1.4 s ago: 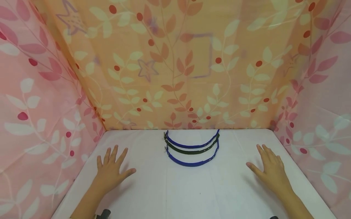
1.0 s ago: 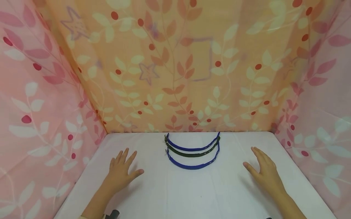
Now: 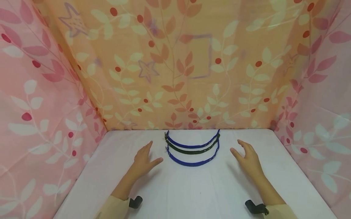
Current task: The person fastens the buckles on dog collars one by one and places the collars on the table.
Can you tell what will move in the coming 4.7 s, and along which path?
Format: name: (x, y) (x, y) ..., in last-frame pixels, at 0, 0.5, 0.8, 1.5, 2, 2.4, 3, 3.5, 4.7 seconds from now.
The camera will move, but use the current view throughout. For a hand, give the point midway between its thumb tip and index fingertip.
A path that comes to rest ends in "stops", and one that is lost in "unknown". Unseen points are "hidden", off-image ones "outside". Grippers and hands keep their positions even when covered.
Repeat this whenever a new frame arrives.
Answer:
blue dog collar with metal buckle: (192, 164) (192, 164) (192, 164) (192, 164) (192, 164) (192, 164) (192, 167) (191, 169) (193, 177)
left hand: (156, 151) (164, 149) (166, 149) (168, 150) (168, 148) (167, 148) (164, 147) (163, 147) (179, 163)
right hand: (235, 146) (229, 143) (225, 142) (218, 143) (217, 145) (219, 144) (220, 140) (218, 144) (201, 163)

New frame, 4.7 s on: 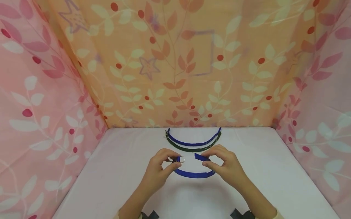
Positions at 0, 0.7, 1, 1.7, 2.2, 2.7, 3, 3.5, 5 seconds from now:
blue dog collar with metal buckle: (194, 175) (195, 180) (195, 181) (195, 185) (195, 182) (194, 190) (194, 191) (191, 185) (189, 189)
left hand: (180, 161) (186, 166) (187, 166) (190, 169) (189, 171) (190, 172) (189, 173) (186, 167) (190, 170)
right hand: (202, 161) (196, 169) (196, 169) (193, 171) (193, 171) (191, 173) (191, 174) (194, 171) (194, 169)

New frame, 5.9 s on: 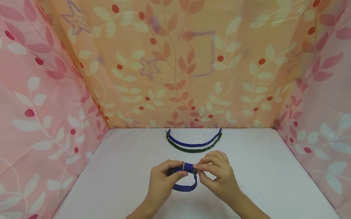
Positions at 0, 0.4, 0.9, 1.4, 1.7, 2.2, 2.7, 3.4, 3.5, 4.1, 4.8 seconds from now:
blue dog collar with metal buckle: (185, 188) (185, 192) (188, 182) (192, 182) (191, 188) (193, 183) (193, 185) (194, 184) (195, 186) (193, 183) (191, 187)
left hand: (186, 169) (187, 170) (188, 170) (189, 171) (187, 170) (187, 169) (184, 167) (175, 159) (177, 160) (188, 169) (189, 171)

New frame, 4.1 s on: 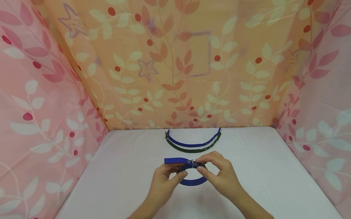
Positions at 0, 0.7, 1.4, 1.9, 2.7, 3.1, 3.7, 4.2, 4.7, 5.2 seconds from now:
blue dog collar with metal buckle: (192, 182) (189, 187) (189, 184) (189, 187) (188, 190) (187, 187) (187, 192) (188, 195) (189, 189) (188, 186)
left hand: (187, 169) (187, 172) (191, 177) (189, 174) (187, 171) (187, 171) (189, 174) (190, 175) (190, 174) (185, 170)
right hand: (196, 166) (194, 170) (193, 171) (194, 172) (197, 169) (196, 171) (199, 177) (196, 177) (195, 174) (197, 178)

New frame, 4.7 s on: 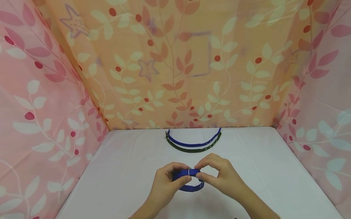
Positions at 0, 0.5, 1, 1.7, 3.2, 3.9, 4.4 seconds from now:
blue dog collar with metal buckle: (189, 189) (188, 185) (188, 177) (191, 163) (190, 151) (182, 149) (167, 151)
left hand: (190, 173) (186, 170) (180, 165) (179, 161) (179, 159) (170, 159) (155, 164)
right hand: (196, 173) (197, 177) (200, 174) (204, 168) (203, 160) (193, 158) (177, 162)

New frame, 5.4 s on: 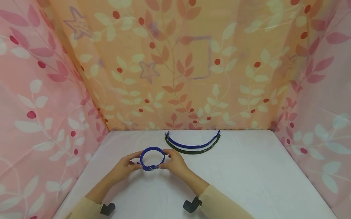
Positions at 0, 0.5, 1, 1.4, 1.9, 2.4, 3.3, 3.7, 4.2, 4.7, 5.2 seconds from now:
blue dog collar with metal buckle: (152, 149) (150, 147) (148, 149) (148, 151) (147, 151) (147, 158) stops
left hand: (142, 160) (140, 158) (139, 160) (139, 161) (139, 161) (138, 161) (140, 156) (149, 154) (156, 152) (159, 146) (163, 142)
right hand: (159, 159) (157, 157) (155, 160) (155, 161) (155, 161) (157, 162) (169, 168) (183, 164) (201, 157) (213, 149) (221, 141)

